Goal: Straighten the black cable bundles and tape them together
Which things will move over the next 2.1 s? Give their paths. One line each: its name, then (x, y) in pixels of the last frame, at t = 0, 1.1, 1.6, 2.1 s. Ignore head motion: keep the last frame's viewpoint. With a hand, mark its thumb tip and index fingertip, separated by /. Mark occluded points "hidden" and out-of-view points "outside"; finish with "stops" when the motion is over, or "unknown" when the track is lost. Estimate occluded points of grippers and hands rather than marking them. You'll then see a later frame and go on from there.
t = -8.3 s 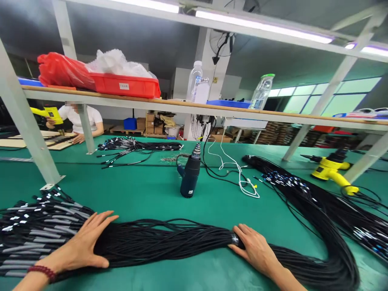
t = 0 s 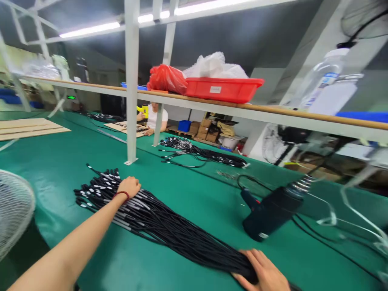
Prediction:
left hand: (140, 186)/(136, 185) (143, 182)/(137, 187) (143, 182)/(139, 187) (143, 178)/(138, 182)

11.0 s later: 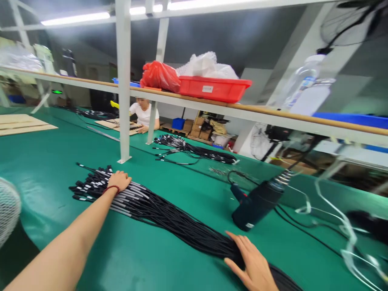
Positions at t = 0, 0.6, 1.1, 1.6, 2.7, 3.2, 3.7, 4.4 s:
right hand: (227, 254)/(228, 234) (211, 206)/(225, 205) (218, 196)/(231, 203) (217, 211)/(233, 206) unknown

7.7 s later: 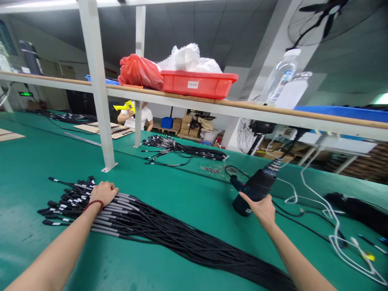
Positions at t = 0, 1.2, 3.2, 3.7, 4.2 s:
long black cable bundle with grey sleeves: (179, 238) (165, 236) hidden (145, 220) (166, 231)
folded black cable bundle with white labels: (186, 150) (186, 150) (192, 150) (188, 150) (165, 163)

